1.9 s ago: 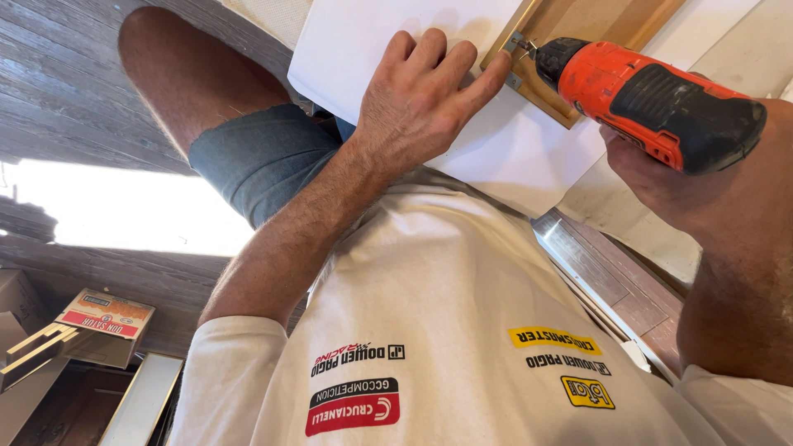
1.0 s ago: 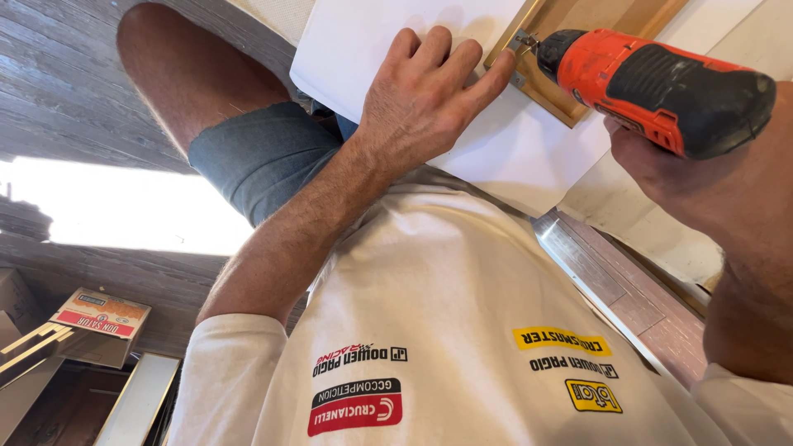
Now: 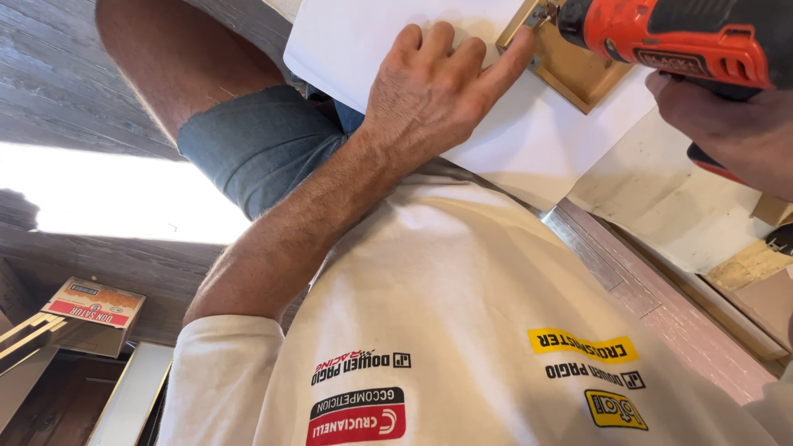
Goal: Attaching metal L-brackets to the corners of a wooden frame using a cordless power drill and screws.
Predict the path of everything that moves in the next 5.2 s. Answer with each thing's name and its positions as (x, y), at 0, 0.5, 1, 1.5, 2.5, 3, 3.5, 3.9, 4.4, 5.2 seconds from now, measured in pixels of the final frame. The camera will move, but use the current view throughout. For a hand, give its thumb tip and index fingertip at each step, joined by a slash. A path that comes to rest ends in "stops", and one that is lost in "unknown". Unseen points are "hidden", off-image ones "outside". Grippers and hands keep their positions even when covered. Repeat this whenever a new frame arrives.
orange and black cordless drill: (688, 37) (695, 47) (695, 55) (694, 54) (690, 54) (691, 54) (691, 53) (690, 52) (692, 52) (690, 106)
right hand: (661, 73)/(699, 101) (657, 82)/(687, 113) (661, 85)/(685, 110) (662, 80)/(686, 113) (658, 83)/(669, 104) (657, 84)/(656, 83) (661, 86)/(683, 115) (659, 90)/(689, 119) (663, 89)/(702, 123) (657, 122)/(704, 162)

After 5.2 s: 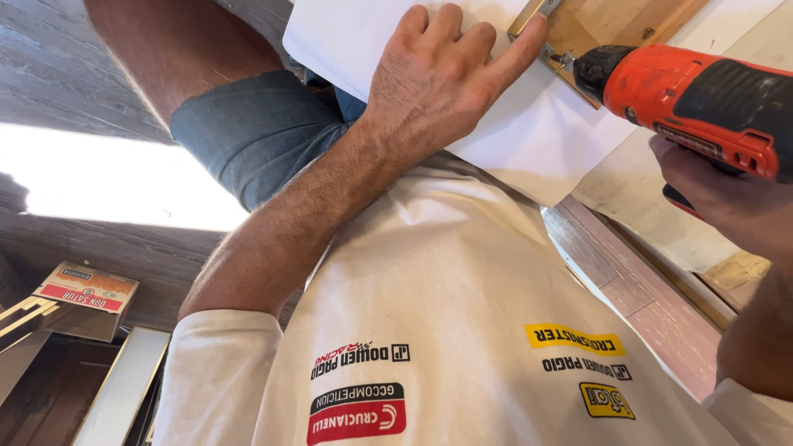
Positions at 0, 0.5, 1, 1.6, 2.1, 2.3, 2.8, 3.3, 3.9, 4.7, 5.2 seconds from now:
orange and black cordless drill: (696, 104) (699, 101) (697, 100) (696, 100) (692, 100) (690, 105) (693, 102) (685, 136) (692, 137) (694, 125) (684, 124)
left hand: (472, 36)/(539, 18) (476, 37)/(542, 18) (479, 40)/(543, 18) (483, 40)/(545, 16) (479, 39)/(541, 16) (478, 34)/(541, 15) (484, 35)/(541, 17) (481, 32)/(538, 18) (488, 35)/(540, 17) stops
right hand: (662, 120)/(708, 162) (681, 126)/(692, 139) (738, 118)/(736, 124) (740, 126)/(713, 117) (664, 120)/(710, 141) (655, 130)/(694, 133) (658, 118)/(670, 143) (643, 147)/(682, 153) (648, 145)/(678, 178) (650, 141)/(662, 171) (646, 139)/(616, 123)

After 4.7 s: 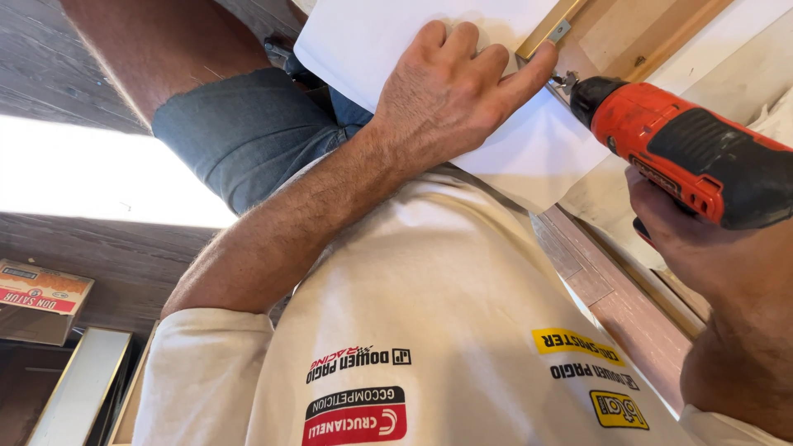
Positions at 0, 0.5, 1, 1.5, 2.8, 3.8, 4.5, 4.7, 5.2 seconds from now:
orange and black cordless drill: (684, 149) (678, 149) (677, 147) (675, 146) (632, 209) (580, 242) (586, 256) (592, 236) (615, 183)
left hand: (501, 56)/(549, 44) (501, 56)/(547, 43) (505, 59)/(549, 44) (505, 58)/(549, 43) (577, 128)/(579, 118) (502, 142)/(511, 146) (484, 143)/(487, 150) (490, 144)/(495, 140) (529, 58)/outside
right hand: (643, 161)/(654, 188) (643, 160)/(616, 143) (641, 158)/(629, 161) (640, 158)/(605, 118) (616, 213)/(643, 213) (570, 237)/(566, 216) (589, 212)/(586, 204) (578, 217)/(584, 203) (626, 177)/(620, 157)

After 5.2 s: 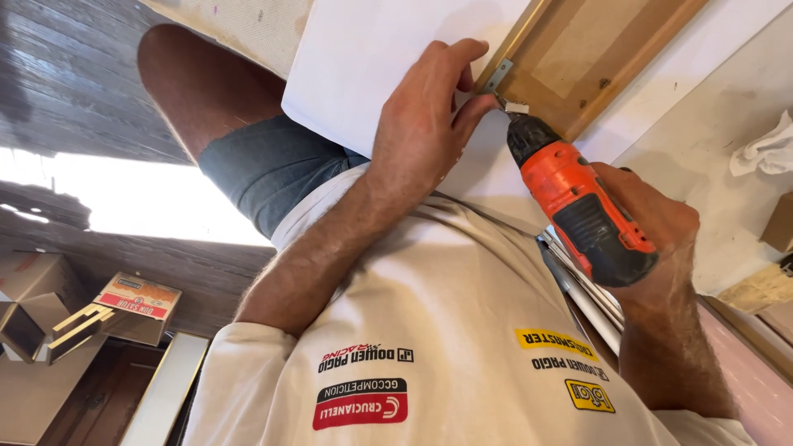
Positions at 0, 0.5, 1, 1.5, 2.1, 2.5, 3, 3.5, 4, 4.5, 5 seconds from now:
orange and black cordless drill: (580, 201) (576, 195) (579, 190) (590, 181) (606, 165) (605, 161) (602, 157) (596, 157) (667, 176) (649, 203) (648, 211)
left hand: (490, 97)/(483, 56) (488, 94)/(483, 58) (488, 94)/(483, 59) (487, 93)/(478, 54) (483, 93)/(471, 59) (482, 97)/(473, 58) (482, 99)/(471, 56) (485, 98)/(472, 60) (502, 105)/(473, 57) (512, 147)/(521, 136) (485, 126)/(506, 127)
right hand: (591, 195)/(581, 177) (569, 199)/(579, 173) (576, 201)/(585, 163) (608, 183)/(599, 158) (597, 187)/(612, 148) (598, 183)/(613, 148) (596, 179)/(610, 143) (594, 172)/(608, 139) (604, 198)/(625, 178) (588, 217)/(590, 205) (590, 222)/(594, 213)

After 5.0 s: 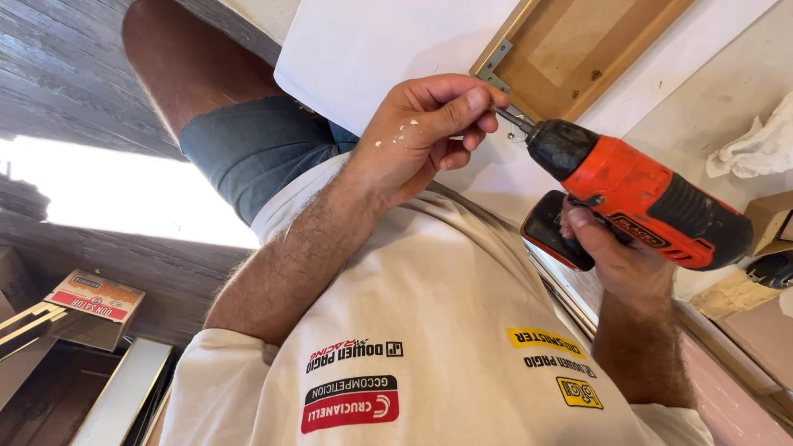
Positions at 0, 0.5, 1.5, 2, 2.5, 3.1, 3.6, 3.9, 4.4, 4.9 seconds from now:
orange and black cordless drill: (636, 198) (590, 224) (593, 177) (572, 170) (576, 159) (557, 171) (568, 166) (588, 159) (587, 155) (591, 152)
left hand: (484, 98)/(503, 102) (472, 127)/(479, 133) (482, 65)/(507, 13) (484, 72)/(503, 3) (487, 75)/(501, 8) (484, 71)/(498, 11) (490, 73)/(495, 17) (487, 73)/(491, 19) (477, 75)/(493, 43) (470, 72)/(485, 65)
right hand: (579, 209)/(584, 200) (571, 214)/(577, 193) (565, 186)/(589, 153) (546, 186)/(572, 139) (550, 180)/(582, 133) (559, 175)/(567, 149) (546, 190)/(578, 141) (575, 179)/(595, 138) (577, 181)/(594, 152) (575, 179)/(595, 152)

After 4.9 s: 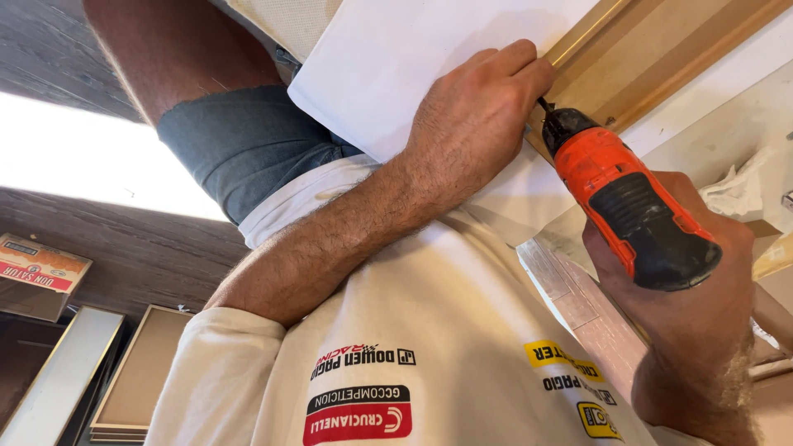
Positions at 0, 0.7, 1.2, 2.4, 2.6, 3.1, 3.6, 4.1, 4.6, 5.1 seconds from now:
orange and black cordless drill: (626, 199) (639, 193) (643, 188) (673, 156) (672, 152) (671, 153) (683, 127) (665, 150) (667, 134) (597, 231)
left hand: (510, 97)/(530, 95) (523, 121)/(512, 80) (510, 119)/(519, 81) (510, 102)/(541, 81) (513, 103)/(544, 79) (512, 102)/(545, 81) (512, 106)/(550, 73) (510, 106)/(543, 43) (513, 107)/(541, 49) (513, 195)/(530, 163)
right hand: (606, 223)/(630, 200) (606, 203)/(628, 206) (608, 200)/(634, 196) (640, 173)/(665, 206) (639, 170)/(663, 204) (638, 166)/(646, 190) (643, 151)/(641, 138) (636, 166)/(653, 159) (635, 164)/(629, 147) (560, 246)/(571, 224)

